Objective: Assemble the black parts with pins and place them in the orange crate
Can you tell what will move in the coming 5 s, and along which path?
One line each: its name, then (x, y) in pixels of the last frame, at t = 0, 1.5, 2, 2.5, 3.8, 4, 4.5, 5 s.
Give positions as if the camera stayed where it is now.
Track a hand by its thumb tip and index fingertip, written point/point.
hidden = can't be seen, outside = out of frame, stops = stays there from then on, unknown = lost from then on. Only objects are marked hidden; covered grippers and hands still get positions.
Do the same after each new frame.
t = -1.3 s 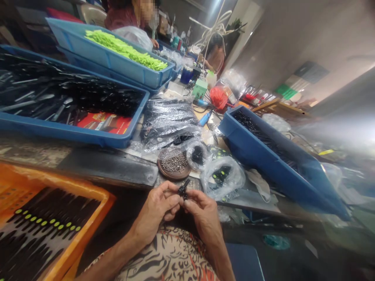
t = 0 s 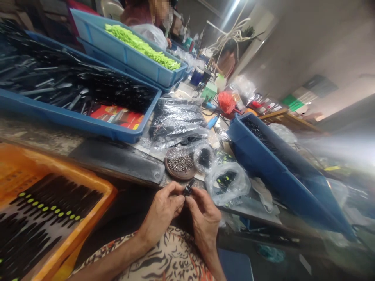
black compass with green dot: (187, 190) (190, 190) (189, 189) (189, 191) (179, 190) (182, 189) (183, 193) (180, 195)
left hand: (186, 196)/(186, 195) (188, 196)/(188, 194) (187, 196)/(188, 195) (186, 193)/(187, 192) (185, 182)/(185, 176) (186, 183)/(185, 177) (183, 197)/(186, 193) (180, 197)/(183, 194)
right hand: (189, 197)/(191, 189) (199, 195)/(192, 195) (196, 189)/(193, 183) (196, 190)/(196, 185) (187, 198)/(180, 206) (182, 200)/(179, 209) (181, 205)/(186, 215) (184, 209)/(189, 217)

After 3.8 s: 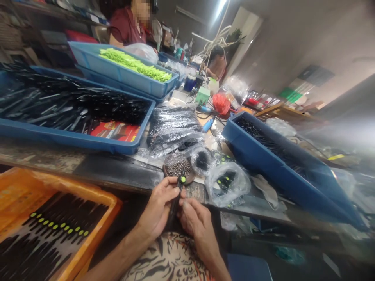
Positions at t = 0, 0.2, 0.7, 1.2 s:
left hand: (182, 187)/(182, 182) (183, 188)/(183, 182) (183, 201)/(185, 198) (179, 202)/(182, 198)
right hand: (185, 203)/(181, 211) (180, 205)/(180, 215) (181, 210)/(187, 220) (185, 214)/(190, 222)

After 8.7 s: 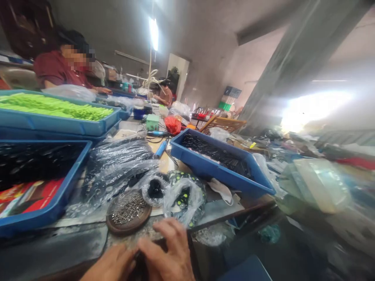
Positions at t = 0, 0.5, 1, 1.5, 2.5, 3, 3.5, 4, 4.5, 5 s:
black plastic compass leg: (137, 258) (124, 253) (113, 249) (109, 250) (108, 258) (109, 255) (113, 255) (117, 255) (126, 261) (128, 261)
small black disc: hidden hidden hidden hidden hidden hidden (152, 195) (129, 243) (130, 253) hidden

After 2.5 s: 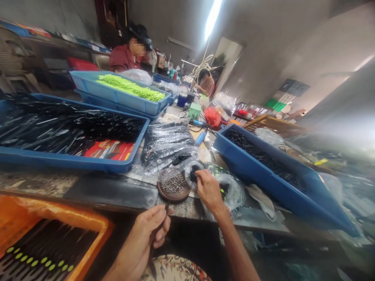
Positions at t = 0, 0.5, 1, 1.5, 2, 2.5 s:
black plastic compass leg: (165, 212) (166, 211) (168, 212) (170, 213) (174, 220) (175, 221)
small black disc: hidden hidden (197, 177) (178, 209) (177, 216) hidden
left hand: (169, 208)/(173, 214) (172, 212)/(173, 212) (171, 211)/(169, 216) (173, 215)/(175, 218) (176, 221)/(177, 223) (180, 222)/(177, 228)
right hand: (201, 177)/(194, 174) (194, 176)/(191, 175) (200, 173)/(196, 175) (182, 203)/(178, 204) (181, 215)/(178, 214) (183, 218)/(176, 219)

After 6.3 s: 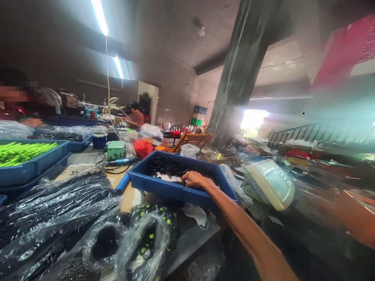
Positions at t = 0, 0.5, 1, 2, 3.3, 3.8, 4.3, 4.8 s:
black plastic compass leg: hidden (193, 179) (148, 227) outside outside outside outside outside
right hand: (185, 186)/(184, 183) (195, 175)/(193, 176) (147, 244)/(157, 240) outside outside outside outside outside

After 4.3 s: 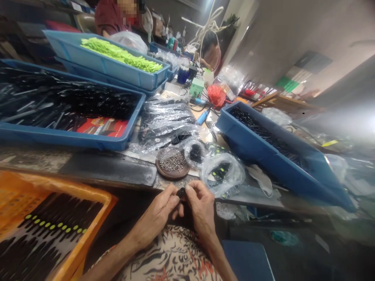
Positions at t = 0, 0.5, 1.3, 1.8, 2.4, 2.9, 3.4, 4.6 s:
black plastic compass leg: (179, 194) (176, 195) (179, 195) (178, 195) (177, 198) (176, 196) (176, 195) (162, 225)
black plastic compass leg: (184, 194) (182, 196) (181, 194) (181, 195) (179, 198) (178, 195) (179, 194) (159, 229)
left hand: (181, 194)/(180, 205) (178, 192)/(179, 201) (177, 194)/(183, 195) (180, 194)/(180, 198) (181, 198)/(180, 200) (177, 196)/(180, 199) (178, 194)/(180, 198) (183, 192)/(181, 193)
right hand: (187, 185)/(187, 190) (186, 186)/(187, 192) (186, 185)/(187, 192) (184, 187)/(185, 193) (184, 192)/(183, 199) (181, 192)/(181, 193) (182, 190)/(182, 192) (182, 184)/(182, 188)

